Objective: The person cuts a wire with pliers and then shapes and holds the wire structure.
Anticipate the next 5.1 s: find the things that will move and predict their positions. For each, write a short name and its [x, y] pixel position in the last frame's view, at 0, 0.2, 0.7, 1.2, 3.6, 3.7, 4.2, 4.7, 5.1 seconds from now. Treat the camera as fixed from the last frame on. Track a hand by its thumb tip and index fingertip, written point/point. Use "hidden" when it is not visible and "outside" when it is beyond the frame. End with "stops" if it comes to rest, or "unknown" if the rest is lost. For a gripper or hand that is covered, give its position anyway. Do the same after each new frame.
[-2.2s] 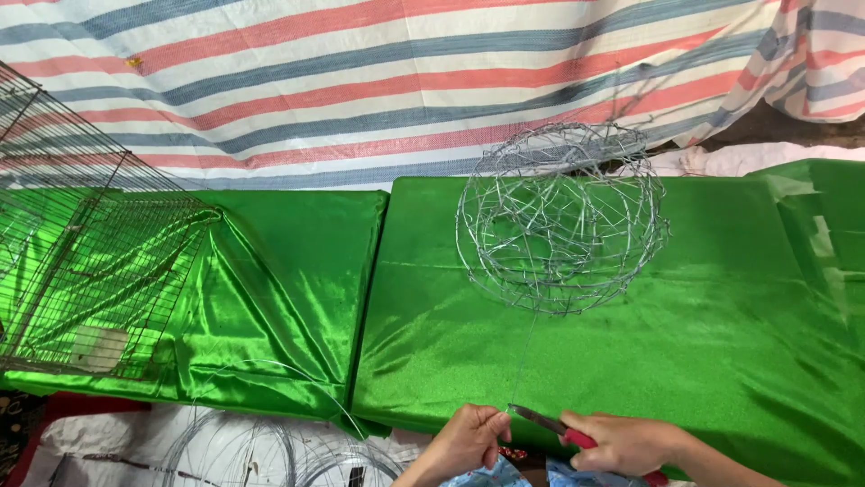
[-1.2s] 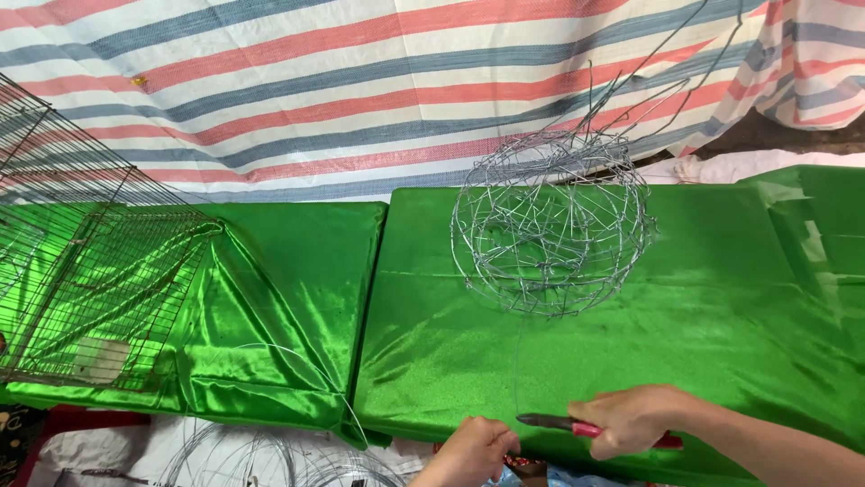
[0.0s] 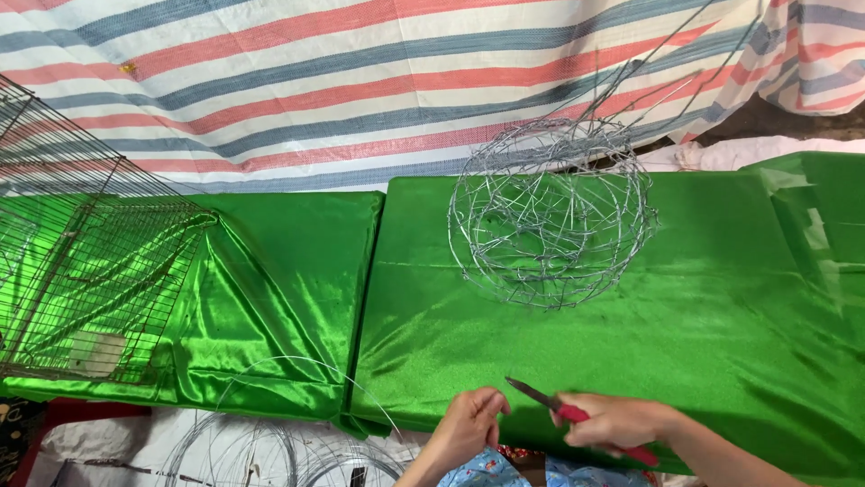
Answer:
red-handled pliers: [573, 415] [567, 432] [549, 408] [565, 428] [560, 410] [563, 405] [557, 385] [553, 384] [542, 388]
long silver wire strand: [358, 386] [371, 386] [356, 386] [360, 403] [377, 380] [361, 393] [361, 396] [354, 412] [365, 395]
left hand: [503, 397]/[510, 420] [508, 415]/[516, 429] [503, 392]/[515, 407] [497, 402]/[507, 419] [491, 373]/[492, 400] [491, 376]/[496, 405] [489, 365]/[507, 379] [499, 365]/[513, 378] [489, 359]/[506, 373]
right hand: [567, 440]/[559, 430] [589, 452]/[563, 460] [552, 422]/[556, 410] [574, 443]/[551, 457] [572, 413]/[544, 434] [560, 431]/[543, 426] [544, 404]/[538, 398] [543, 404]/[553, 397] [530, 405]/[508, 383]

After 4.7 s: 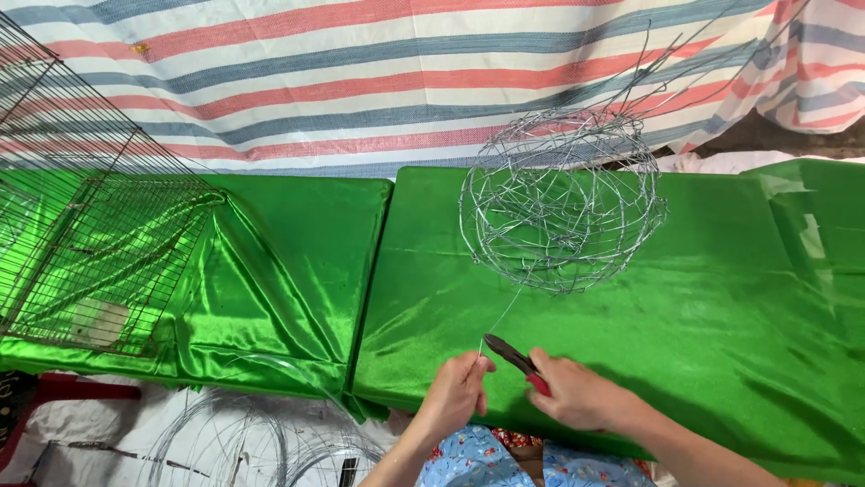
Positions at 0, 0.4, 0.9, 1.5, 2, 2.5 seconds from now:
red-handled pliers: [538, 380] [527, 383] [526, 378] [530, 371] [526, 372] [524, 362]
long silver wire strand: [341, 399] [353, 384] [362, 376] [361, 373] [358, 375] [356, 368]
right hand: [527, 399]/[537, 392] [514, 399]/[494, 378] [510, 386]/[499, 374] [515, 377]/[499, 357] [513, 379]/[493, 359] [510, 370]/[493, 334]

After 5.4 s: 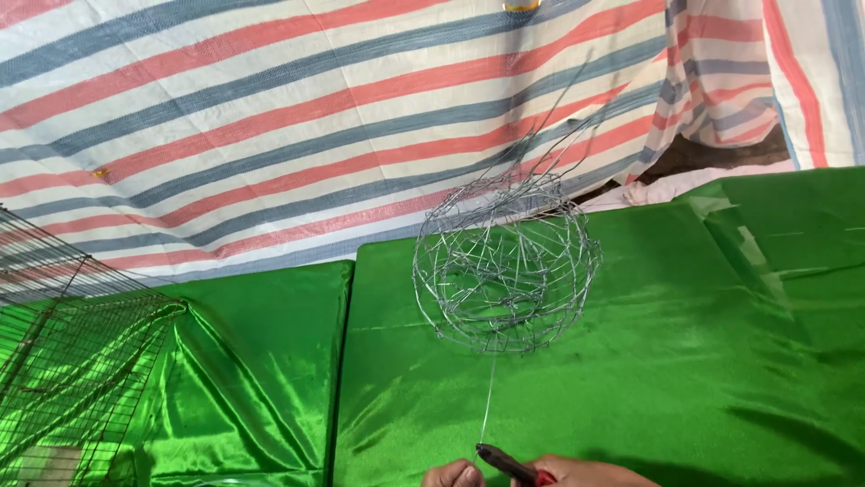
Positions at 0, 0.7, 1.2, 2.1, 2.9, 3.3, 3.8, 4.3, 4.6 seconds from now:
red-handled pliers: hidden [533, 474] [529, 466] [510, 411] [496, 396] [506, 424] [510, 406] [500, 392] [520, 406]
long silver wire strand: hidden hidden [324, 450] [279, 480] [291, 473] [305, 451] [301, 455] [293, 464] [301, 446]

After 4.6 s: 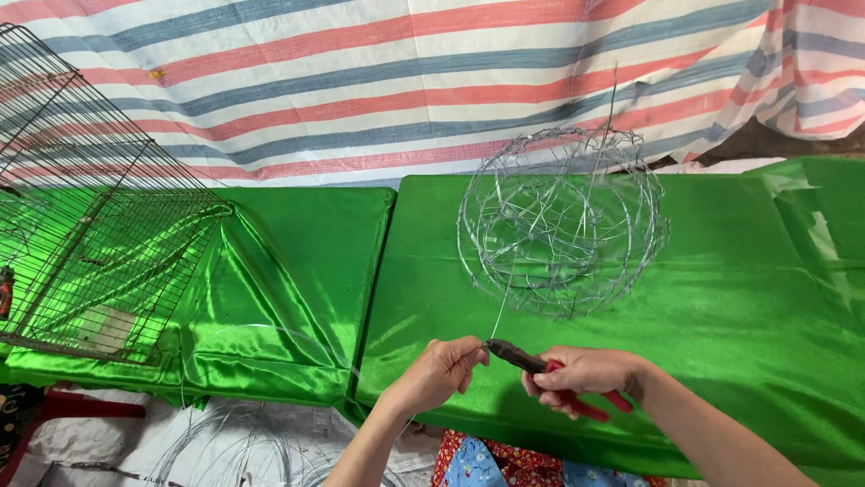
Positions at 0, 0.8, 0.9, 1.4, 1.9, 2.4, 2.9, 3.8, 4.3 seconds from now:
red-handled pliers: [554, 375] [561, 375] [562, 374] [641, 348] [651, 340] [688, 350] stops
ball-shaped wire frame: [562, 221] [562, 221] [562, 221] [562, 221] [562, 221] [586, 228] [578, 221] [563, 256] [567, 254]
long silver wire strand: [338, 372] [340, 402] [311, 411] [320, 408] stops
left hand: [481, 356]/[487, 372] [458, 445]/[461, 457] [455, 445]/[457, 457] [482, 349]/[487, 339] [558, 279]/[529, 238] [514, 239]/[508, 217] [497, 207]/[497, 188] [498, 281]/[488, 265] [499, 283]/[491, 266]
right hand: [539, 389]/[541, 400] [537, 381]/[517, 368] [537, 379]/[519, 367] [620, 356]/[622, 329] [632, 340]/[639, 310] [605, 301]/[608, 280] [605, 287]/[618, 256] [605, 326]/[610, 319] [580, 366]/[573, 362]

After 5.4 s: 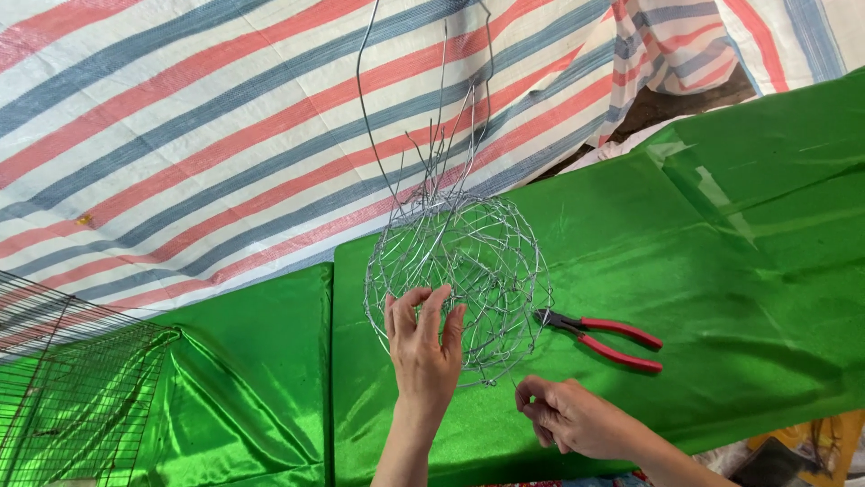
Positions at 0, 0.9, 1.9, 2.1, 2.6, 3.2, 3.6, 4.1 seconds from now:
left hand: [459, 308]/[447, 288] [489, 327]/[442, 289] [475, 293]/[443, 291] [472, 290]/[445, 290] [472, 291]/[448, 287] [469, 291]/[446, 287] [469, 290]/[445, 289] [456, 308]/[437, 287]
right hand: [522, 407]/[527, 419] [530, 391]/[522, 401] [526, 404]/[525, 403] [522, 401]/[524, 407] [510, 373]/[493, 364] [509, 364]/[494, 345] [511, 368]/[497, 346] [505, 365]/[483, 355]

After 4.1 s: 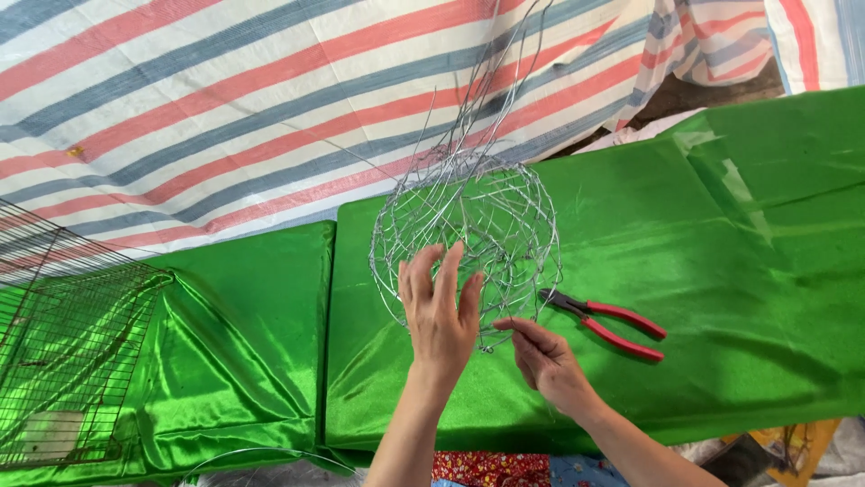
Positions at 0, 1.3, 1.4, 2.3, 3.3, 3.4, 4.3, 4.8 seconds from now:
ball-shaped wire frame: [465, 250] [462, 252] [474, 246] [490, 229] [483, 265] stops
left hand: [477, 274]/[460, 250] [491, 323]/[491, 309] [506, 311]/[507, 297] [503, 290]/[498, 262] [514, 361]/[523, 370] [516, 363]/[523, 368] [517, 367]/[523, 359] [519, 364]/[516, 347]
right hand: [515, 337]/[494, 325] [551, 373]/[538, 362] [571, 383]/[557, 372] [648, 352]/[631, 340] [514, 350]/[507, 335] [508, 350]/[503, 339] [513, 358]/[490, 345] [509, 352]/[513, 341]

